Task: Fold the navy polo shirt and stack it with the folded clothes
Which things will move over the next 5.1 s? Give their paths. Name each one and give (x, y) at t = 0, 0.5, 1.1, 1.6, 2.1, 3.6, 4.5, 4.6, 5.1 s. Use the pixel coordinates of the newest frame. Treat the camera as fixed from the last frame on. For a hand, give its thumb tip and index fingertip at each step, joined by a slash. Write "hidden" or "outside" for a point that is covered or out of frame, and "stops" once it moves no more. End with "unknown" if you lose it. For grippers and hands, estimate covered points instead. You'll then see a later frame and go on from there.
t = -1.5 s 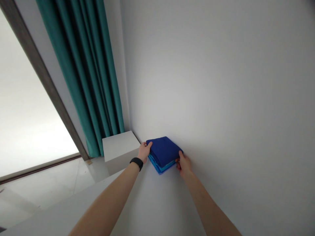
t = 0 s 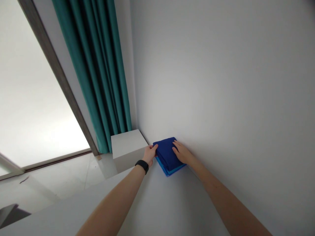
left hand: (159, 142)/(157, 147) (160, 145)/(157, 148) (162, 147)/(160, 151) (162, 146)/(160, 150) (162, 147)/(160, 151) (158, 144)/(157, 149) (181, 158)/(177, 148) (179, 156)/(177, 147) (162, 155)/(156, 149)
right hand: (173, 147)/(171, 142) (184, 161)/(176, 149) (190, 159)/(177, 149) (188, 158)/(176, 148) (183, 153)/(174, 146) (167, 148)/(168, 141) (188, 168)/(182, 156) (189, 171)/(184, 159) (184, 165)/(182, 168)

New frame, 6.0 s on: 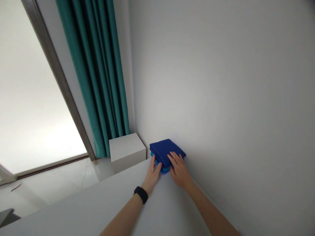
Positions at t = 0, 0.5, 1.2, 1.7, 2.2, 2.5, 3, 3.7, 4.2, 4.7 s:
left hand: (160, 162)/(156, 155) (151, 143)/(152, 146) (149, 146)/(152, 146) (157, 150)/(160, 143) (166, 158)/(167, 149) (159, 158)/(155, 149) (160, 162)/(155, 152) (142, 193)/(143, 176) outside/(81, 224) outside
right hand: (172, 167)/(167, 155) (169, 168)/(163, 157) (168, 168)/(162, 160) (171, 163)/(167, 152) (173, 155)/(171, 148) (169, 153)/(169, 146) (168, 154)/(167, 147) (152, 186)/(148, 174) (99, 230)/(92, 215) outside

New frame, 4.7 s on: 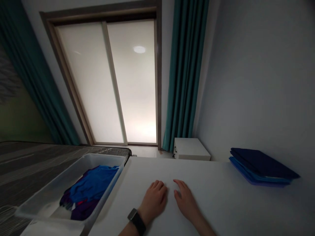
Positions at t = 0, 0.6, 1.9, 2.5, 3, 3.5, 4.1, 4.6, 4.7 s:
bright blue T-shirt with white logo: (94, 182) (94, 182) (94, 182) (101, 181) (96, 186) (93, 192) (101, 190) (115, 183) (120, 183)
left hand: (164, 195)/(168, 194) (163, 196)/(168, 195) (117, 201)/(121, 202) (90, 189)/(92, 186) (85, 175)/(87, 176) (86, 192)/(89, 174) (91, 184)/(99, 181) (103, 198)/(108, 173) (105, 191)/(112, 180)
right hand: (178, 191)/(173, 181) (177, 195)/(173, 182) (144, 208)/(138, 197) (129, 209)/(124, 199) (117, 204)/(111, 197) (101, 184)/(99, 181) (109, 187)/(107, 161) (125, 177)/(120, 175) (130, 176)/(127, 176)

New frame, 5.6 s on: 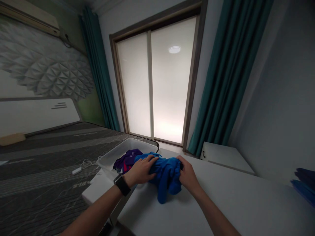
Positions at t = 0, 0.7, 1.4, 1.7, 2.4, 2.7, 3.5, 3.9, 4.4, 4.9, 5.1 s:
bright blue T-shirt with white logo: (165, 174) (193, 186) (194, 184) (193, 183) (197, 185) (196, 183) (201, 191) (201, 192) (204, 190) (206, 193) (208, 193)
left hand: (154, 172)/(159, 160) (188, 174)/(195, 167) (181, 164)/(182, 170) (172, 159)/(173, 166) (190, 177)/(193, 180) (184, 166)/(183, 171) (186, 169)/(184, 175) (198, 187)/(197, 186) (198, 186)/(198, 188) stops
right hand: (177, 168)/(174, 167) (211, 186)/(201, 178) (218, 197)/(208, 180) (219, 194)/(210, 189) (214, 192)/(208, 182) (219, 190)/(212, 185) (217, 186)/(213, 180) (206, 192)/(200, 188) (223, 194)/(214, 184) (233, 199)/(228, 204) (239, 198)/(234, 202)

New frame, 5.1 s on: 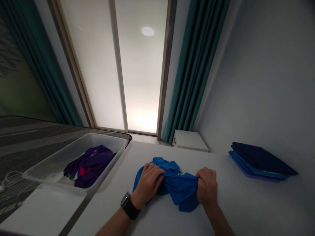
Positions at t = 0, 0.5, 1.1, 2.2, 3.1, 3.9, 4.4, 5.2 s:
bright blue T-shirt with white logo: (171, 183) (171, 182) (167, 181) (171, 176) (174, 182) (171, 174) (168, 192) (170, 177)
left hand: (162, 175)/(165, 175) (161, 175)/(166, 172) (161, 177)/(167, 170) (134, 139)/(134, 137) (152, 166)/(154, 161) (158, 168)/(159, 169) (152, 154)/(156, 155) (141, 172)/(146, 171)
right hand: (197, 177)/(193, 182) (186, 177)/(180, 173) (173, 182)/(168, 173) (197, 166)/(194, 165) (196, 165)/(189, 161) (186, 183)/(183, 182) (193, 162)/(188, 158) (194, 193)/(185, 190)

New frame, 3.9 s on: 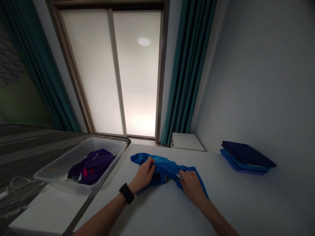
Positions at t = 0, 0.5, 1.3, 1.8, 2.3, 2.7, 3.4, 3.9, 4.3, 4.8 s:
bright blue T-shirt with white logo: (166, 170) (164, 186) (165, 173) (162, 170) (167, 172) (170, 175) (168, 184) stops
left hand: (155, 165)/(156, 166) (150, 153)/(153, 154) (140, 169)/(144, 169) (152, 193)/(155, 188) (147, 170)/(147, 171) (148, 165)/(145, 170) (146, 164)/(143, 169) (149, 163)/(146, 167) (148, 166)/(148, 168) (150, 160)/(149, 164)
right hand: (180, 177)/(177, 177) (186, 158)/(181, 156) (185, 184)/(178, 183) (191, 177)/(187, 174) (196, 174)/(191, 168) (199, 173)/(194, 171) (197, 165)/(197, 167) (197, 162)/(201, 172) (199, 162)/(201, 171) (197, 165)/(202, 174)

